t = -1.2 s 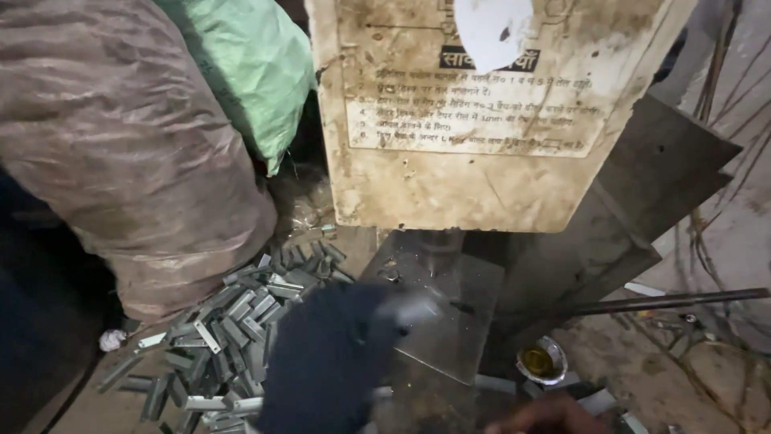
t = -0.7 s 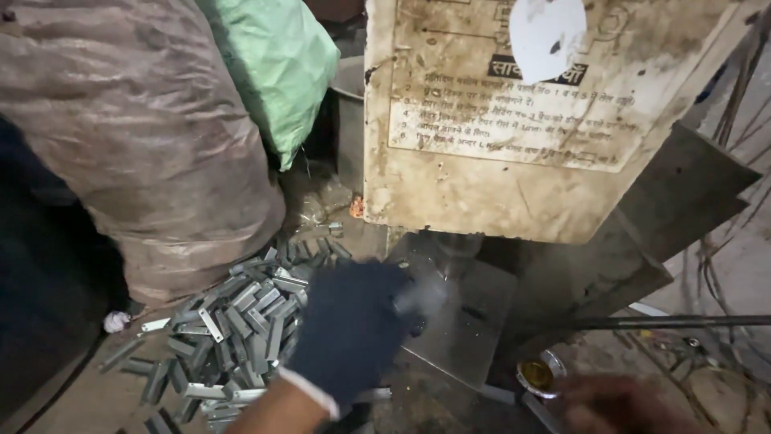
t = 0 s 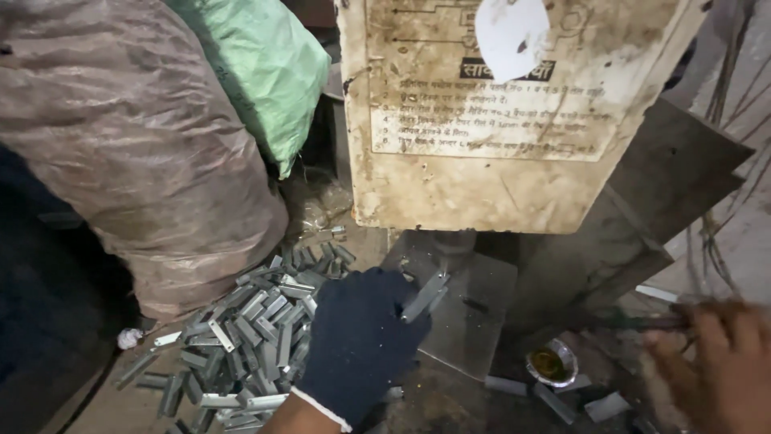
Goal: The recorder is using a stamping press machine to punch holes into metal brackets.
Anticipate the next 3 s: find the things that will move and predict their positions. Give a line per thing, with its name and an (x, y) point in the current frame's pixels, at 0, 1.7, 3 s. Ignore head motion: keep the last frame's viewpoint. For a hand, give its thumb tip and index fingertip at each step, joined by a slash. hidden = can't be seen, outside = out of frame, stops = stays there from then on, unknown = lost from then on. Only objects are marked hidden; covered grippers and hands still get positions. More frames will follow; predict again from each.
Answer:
grey metal angle bracket: (424, 297) (419, 290) (413, 284)
dark metal machine lever rod: (644, 323) (640, 334) (618, 346)
left hand: (428, 322)/(413, 304) (408, 299)/(398, 276) (406, 293)/(396, 272)
right hand: (655, 338)/(693, 316) (667, 357)/(687, 332) (637, 373)/(655, 348)

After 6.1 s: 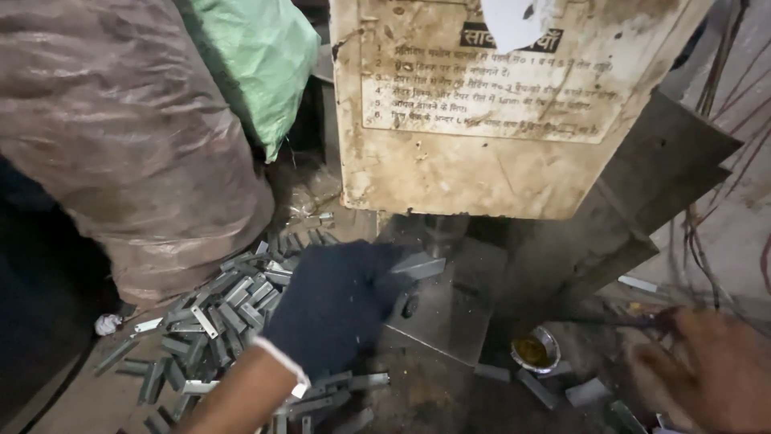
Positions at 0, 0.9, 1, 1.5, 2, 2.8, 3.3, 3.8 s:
grey metal angle bracket: (416, 268) (384, 266) (341, 243) (419, 273) (412, 261) (418, 267) (412, 261) (419, 271)
dark metal machine lever rod: (620, 321) (618, 297) (619, 296) (622, 305) (584, 330) (526, 342) (619, 301) (631, 296)
left hand: (407, 283)/(404, 261) (372, 262)/(363, 214) (345, 239)/(344, 193) (439, 284)/(423, 235) (400, 270)/(399, 233) (412, 271)/(406, 257) (403, 271)/(400, 245) (415, 291)/(409, 280)
right hand: (657, 348)/(676, 317) (645, 315)/(670, 292) (643, 317)/(669, 291) (638, 334)/(658, 295) (588, 377)/(622, 329) (544, 404)/(557, 354) (654, 321)/(669, 290) (646, 338)/(665, 302)

